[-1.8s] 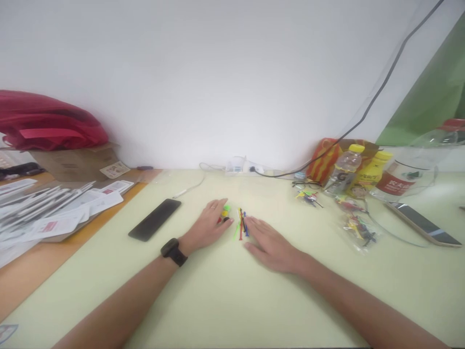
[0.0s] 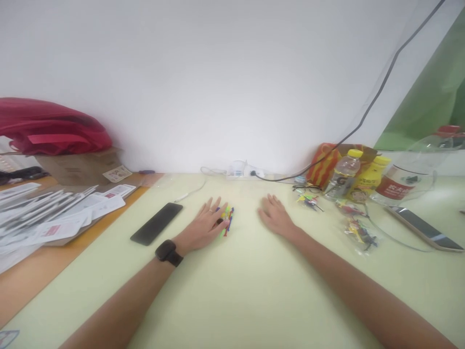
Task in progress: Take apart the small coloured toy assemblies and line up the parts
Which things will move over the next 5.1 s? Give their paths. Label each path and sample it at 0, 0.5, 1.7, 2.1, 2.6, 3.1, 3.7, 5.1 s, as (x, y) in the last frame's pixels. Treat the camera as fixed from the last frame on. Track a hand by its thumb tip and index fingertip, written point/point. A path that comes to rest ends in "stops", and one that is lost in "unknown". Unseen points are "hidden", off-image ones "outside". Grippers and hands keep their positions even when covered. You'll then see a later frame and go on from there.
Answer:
bunch of coloured sticks and discs: (226, 218) (225, 211) (215, 213) stops
clear plastic toy bag: (310, 201) (310, 201) (281, 220) (274, 211) (290, 182) hidden hidden hidden
green toy stick: hidden hidden hidden hidden (260, 234) (254, 228) (246, 185) hidden
red toy stick: hidden hidden hidden hidden (267, 228) (267, 228) (267, 228) (256, 200)
left hand: (227, 223)/(231, 205) (235, 228)/(240, 213) (269, 235)/(255, 206) (270, 234)/(252, 200) (267, 232)/(265, 219) (263, 221)/(260, 210) (249, 177)/(248, 181) (248, 199)/(250, 193)
right hand: (258, 211)/(261, 201) (261, 213)/(260, 206) (289, 204)/(292, 210) (283, 196)/(282, 203) (301, 180)/(296, 180) (275, 187)/(275, 185) (246, 189)/(247, 186) (257, 202)/(259, 200)

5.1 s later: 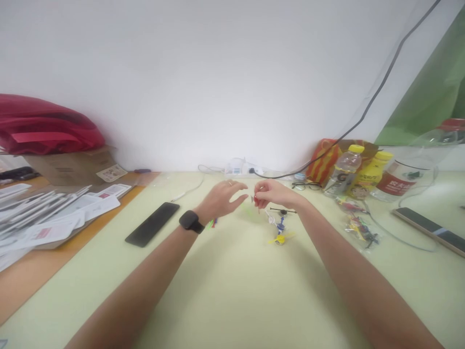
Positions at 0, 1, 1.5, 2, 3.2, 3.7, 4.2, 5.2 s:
red toy stick: (254, 199) (255, 207) stops
white toy stick: (271, 219) (271, 219) (271, 217) (255, 191) (250, 203) (251, 213) stops
black toy stick: (283, 211) (283, 211) (283, 211) (283, 211) hidden (284, 208) (250, 195) (262, 208)
blue toy stick: (280, 227) (280, 227) (280, 227) (280, 227) (280, 227) (280, 227) (280, 227) (286, 218)
left hand: (246, 198)/(248, 191) (244, 209)/(243, 210) (240, 208)/(238, 209) (253, 206)/(257, 196) (239, 214)/(238, 213) (234, 208)/(236, 206) (252, 200)/(253, 202) (233, 216)/(234, 209)
right hand: (256, 201)/(257, 199) (256, 204)/(254, 202) (272, 222)/(275, 217) (249, 199)/(256, 191) (255, 206)/(248, 200) (288, 215)/(283, 211) (252, 199)/(251, 196) (290, 224)/(287, 220)

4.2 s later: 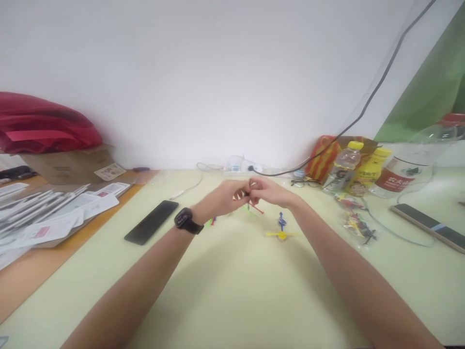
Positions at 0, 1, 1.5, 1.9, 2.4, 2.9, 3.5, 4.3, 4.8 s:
black toy stick: (248, 193) (260, 205) (260, 205) (260, 205) (260, 205) (260, 205) (260, 205) hidden hidden
blue toy stick: (282, 222) (284, 216) (280, 202) (260, 193) (243, 185) (246, 184) (254, 212) stops
yellow toy stick: (282, 235) (282, 235) (282, 235) (282, 235) (282, 235) (282, 235) (278, 230) (248, 195) (244, 195)
left hand: (249, 198)/(250, 199) (231, 214)/(232, 207) (236, 207)/(235, 202) (243, 201)/(245, 191) (244, 191)/(246, 186) (246, 197)/(243, 196) (225, 224)/(231, 220) (250, 200)/(249, 195) (245, 212)/(239, 210)
right hand: (250, 197)/(248, 194) (288, 221)/(285, 217) (278, 209)/(277, 204) (255, 197)/(256, 185) (245, 187)/(244, 183) (249, 191)/(243, 188) (285, 242)/(279, 225) (251, 198)/(251, 195) (250, 198)/(246, 195)

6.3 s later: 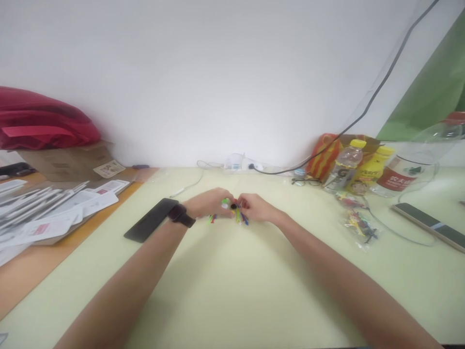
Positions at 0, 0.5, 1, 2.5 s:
bunch of coloured sticks and discs: (212, 217) (212, 217) (212, 217) (210, 207)
blue toy stick: (244, 218) (241, 218) (232, 220) (229, 219)
left hand: (233, 216)/(234, 208) (223, 215)/(227, 204) (223, 201)/(223, 199) (204, 215)/(213, 197)
right hand: (242, 210)/(238, 208) (241, 209)/(235, 206) (233, 209)/(233, 205) (231, 213)/(229, 208)

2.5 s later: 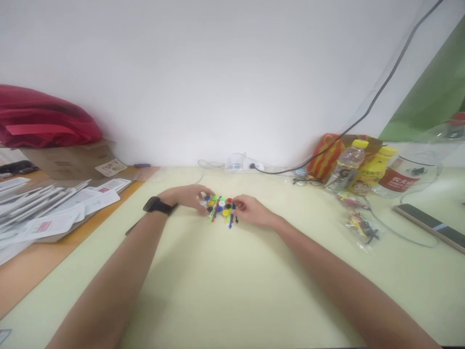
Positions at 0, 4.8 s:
clear plastic toy bag: (353, 201) (304, 171)
right hand: (232, 212)/(230, 207) (309, 162)/(312, 162)

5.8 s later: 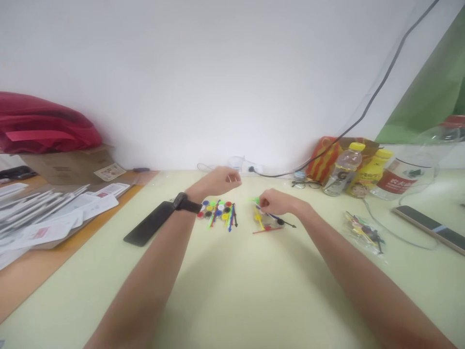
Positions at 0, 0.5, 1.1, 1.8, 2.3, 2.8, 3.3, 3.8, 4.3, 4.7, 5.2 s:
white toy stick: (232, 179) (242, 192) (245, 201) (257, 215) stops
green toy stick: (256, 201) hidden hidden (260, 200) (252, 189) (253, 187) (259, 204) (261, 209) stops
yellow toy stick: (258, 218) (258, 218) (258, 218) (258, 218) (258, 218) (258, 218) (258, 218) (258, 218) (268, 210) (265, 203) (257, 187)
left hand: (242, 184)/(239, 187) (249, 197)/(248, 193) (246, 205)/(243, 203) (243, 206)/(244, 203) (255, 193)/(255, 189) (257, 197)/(251, 196) (252, 214)/(250, 211) (252, 214)/(253, 211) (252, 212)/(252, 209) (253, 205)/(253, 201) (261, 194)/(258, 192)
right hand: (265, 212)/(265, 214) (251, 197)/(253, 196) (250, 208)/(246, 204) (260, 202)/(260, 201) (254, 191)/(255, 186) (256, 193)/(251, 192) (257, 204)/(255, 199) (268, 216)/(270, 212) (277, 219)/(274, 215) (269, 206)/(266, 203) (258, 189)/(258, 189)

